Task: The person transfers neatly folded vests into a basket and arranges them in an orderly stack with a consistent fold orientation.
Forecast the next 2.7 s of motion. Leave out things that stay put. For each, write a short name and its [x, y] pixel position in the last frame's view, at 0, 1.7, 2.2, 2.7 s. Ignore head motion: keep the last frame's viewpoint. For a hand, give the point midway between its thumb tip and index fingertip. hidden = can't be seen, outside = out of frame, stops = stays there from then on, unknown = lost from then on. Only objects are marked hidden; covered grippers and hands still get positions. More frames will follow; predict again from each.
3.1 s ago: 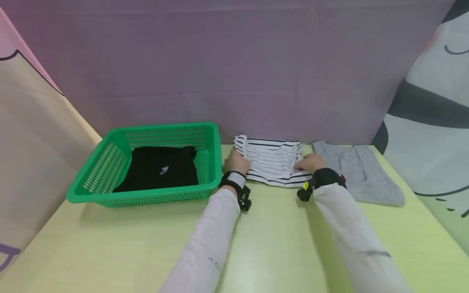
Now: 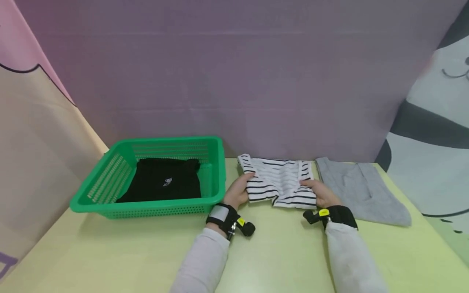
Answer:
black-and-white striped vest: [278, 181] [288, 164] [283, 164] [277, 163]
left hand: [258, 171] [263, 151] [254, 148] [244, 148]
right hand: [300, 182] [316, 164] [312, 161] unknown

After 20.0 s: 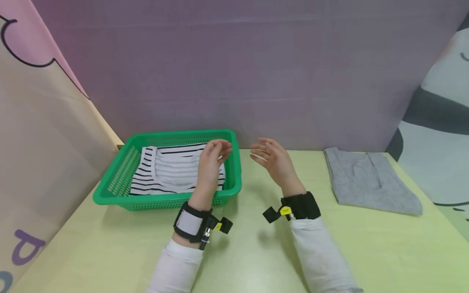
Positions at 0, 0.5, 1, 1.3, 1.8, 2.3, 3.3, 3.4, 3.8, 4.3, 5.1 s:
left hand: [226, 142] [234, 141] [242, 142] [249, 145] [263, 152] [274, 160] [286, 166] [286, 164] [294, 162] [305, 162] [306, 166]
right hand: [263, 141] [281, 136] [302, 136] [317, 142] [330, 151] [332, 157] [341, 161] [342, 159] [350, 159] [371, 165] unknown

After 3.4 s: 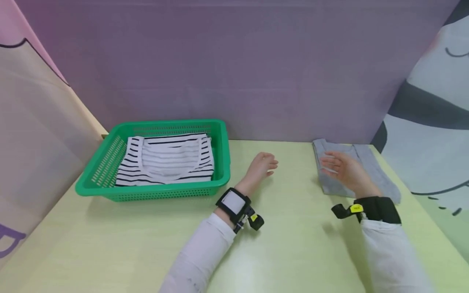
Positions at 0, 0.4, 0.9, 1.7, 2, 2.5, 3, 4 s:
left hand: [275, 156] [282, 154] [293, 154] [295, 158] [300, 159] [309, 162] [311, 162] [310, 165]
right hand: [330, 152] [337, 152] [356, 157] unknown

